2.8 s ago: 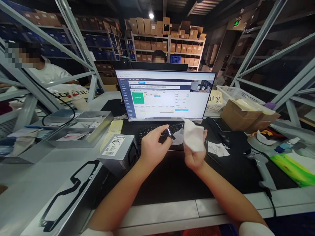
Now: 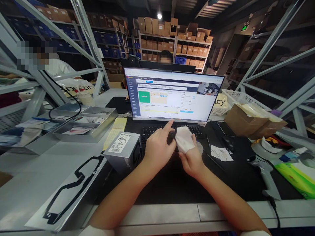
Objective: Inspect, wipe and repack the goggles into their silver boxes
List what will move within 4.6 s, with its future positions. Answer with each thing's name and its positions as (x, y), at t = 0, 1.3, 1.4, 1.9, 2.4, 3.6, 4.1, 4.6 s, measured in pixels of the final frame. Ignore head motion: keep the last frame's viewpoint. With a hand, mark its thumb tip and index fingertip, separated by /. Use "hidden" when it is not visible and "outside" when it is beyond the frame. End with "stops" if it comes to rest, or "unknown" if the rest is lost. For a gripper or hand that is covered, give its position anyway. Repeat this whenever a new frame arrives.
black-armed clear goggles: (182, 142) (169, 121) (164, 123) (182, 145) (180, 140) (178, 141) (177, 141) (180, 142)
light grey cleaning cloth: (184, 139) (206, 131) (201, 134) (186, 148) (188, 151) (189, 149) (189, 154) (193, 147)
left hand: (171, 137)/(174, 119) (164, 125)/(159, 116) (163, 127)/(161, 121) (184, 145)/(178, 133) (185, 141)/(180, 130) (187, 147)/(184, 136) (184, 144)/(181, 134) (185, 148)/(183, 135)
right hand: (182, 150)/(178, 139) (218, 126)/(213, 128) (214, 127)/(209, 129) (191, 144)/(184, 139) (191, 146)/(184, 141) (192, 158)/(183, 138) (194, 165)/(183, 143) (199, 163)/(188, 139)

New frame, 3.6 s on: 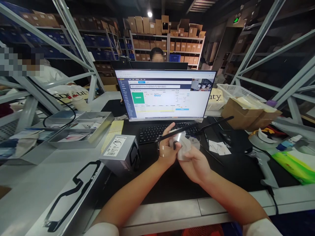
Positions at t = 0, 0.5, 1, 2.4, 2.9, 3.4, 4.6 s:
black-armed clear goggles: (172, 140) (171, 140) (174, 141) (175, 139) (175, 137) (177, 136) (170, 140)
light grey cleaning cloth: (183, 147) (183, 152) (187, 144) (185, 139) (187, 138) (187, 138) (182, 150)
left hand: (181, 145)/(179, 135) (178, 142)/(175, 133) (179, 146)/(177, 133) (179, 140)/(176, 129) (179, 138)/(175, 129) (178, 136)/(174, 127) (172, 141)/(181, 133)
right hand: (186, 155)/(177, 136) (189, 162)/(177, 142) (193, 160)/(181, 137) (190, 149)/(184, 131) (190, 146)/(184, 133) (191, 146)/(185, 134) (189, 160)/(183, 144)

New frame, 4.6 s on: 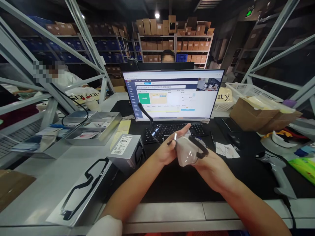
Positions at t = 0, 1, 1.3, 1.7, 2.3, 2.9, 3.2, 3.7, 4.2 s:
black-armed clear goggles: (173, 140) (167, 129) (169, 131) (168, 131) (182, 137) (178, 136) (171, 135) (172, 135) (166, 126)
light grey cleaning cloth: (186, 151) (215, 146) stops
white tissue: outside outside outside (264, 122) (196, 129) (191, 129) (290, 116) (183, 133) (181, 130)
left hand: (175, 141)/(186, 134) (177, 127)/(171, 122) (178, 129)/(174, 124) (177, 128)/(176, 125) (179, 134)/(184, 132) (182, 137)/(183, 131) (176, 133)/(172, 124) (176, 133)/(172, 125) (168, 126)/(163, 121)
right hand: (193, 162)/(186, 146) (301, 150)/(296, 146) (287, 141)/(288, 139) (271, 118)/(266, 118) (206, 120)/(206, 119) (202, 128)/(198, 121) (281, 130)/(269, 112) (177, 146)/(172, 133) (175, 141)/(172, 127)

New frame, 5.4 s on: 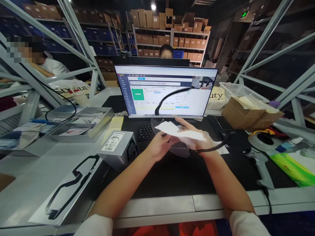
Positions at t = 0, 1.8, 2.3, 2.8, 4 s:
black-armed clear goggles: (171, 136) (171, 142) (169, 137) (176, 134) (178, 138)
white tissue: hidden (204, 117) (179, 139) (184, 138) (184, 134)
left hand: (171, 133)/(177, 128) (173, 144)/(173, 133) (169, 133)/(171, 126) (175, 132)/(177, 129) (179, 140)/(180, 132)

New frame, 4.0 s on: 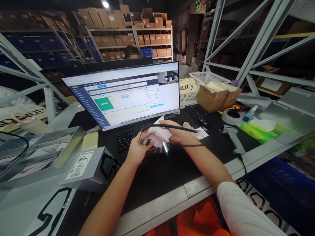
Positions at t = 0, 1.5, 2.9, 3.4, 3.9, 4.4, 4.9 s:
black-armed clear goggles: (154, 139) (142, 131) (150, 138) (150, 136) (150, 134) (154, 138) (147, 135)
white tissue: (160, 132) (151, 127) (153, 129) (155, 129) (157, 129) (163, 135) (199, 97)
small blue spray bottle: (250, 114) (245, 117) (266, 118) (252, 111) (250, 113) (245, 117) (245, 117)
left hand: (155, 140)/(155, 132) (143, 130)/(142, 125) (150, 137)/(147, 129) unknown
right hand: (158, 122)/(159, 127) (248, 107)/(273, 91) (265, 113)/(279, 104) (255, 104)/(264, 102) unknown

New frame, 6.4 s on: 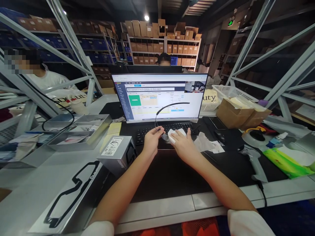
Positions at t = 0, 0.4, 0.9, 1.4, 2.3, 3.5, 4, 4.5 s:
black-armed clear goggles: (163, 131) (166, 132) (165, 138) (168, 141) (161, 146) (168, 143) (169, 144) (171, 148)
white tissue: (176, 135) (182, 131) (223, 119) (179, 138) (200, 124) (177, 139) (178, 147) (205, 121)
left hand: (165, 128)/(163, 127) (166, 129)/(163, 126) (168, 137)/(167, 129) (169, 141)/(172, 133) (167, 142)/(171, 133) (171, 138)/(172, 133) (174, 141)/(177, 136) (171, 145)/(178, 141)
right hand: (174, 142)/(167, 136) (190, 140)/(177, 135) (231, 121)/(223, 115) (190, 146)/(177, 143) (209, 119)/(203, 117) (183, 150)/(171, 147) (183, 156)/(172, 158) (214, 120)/(203, 112)

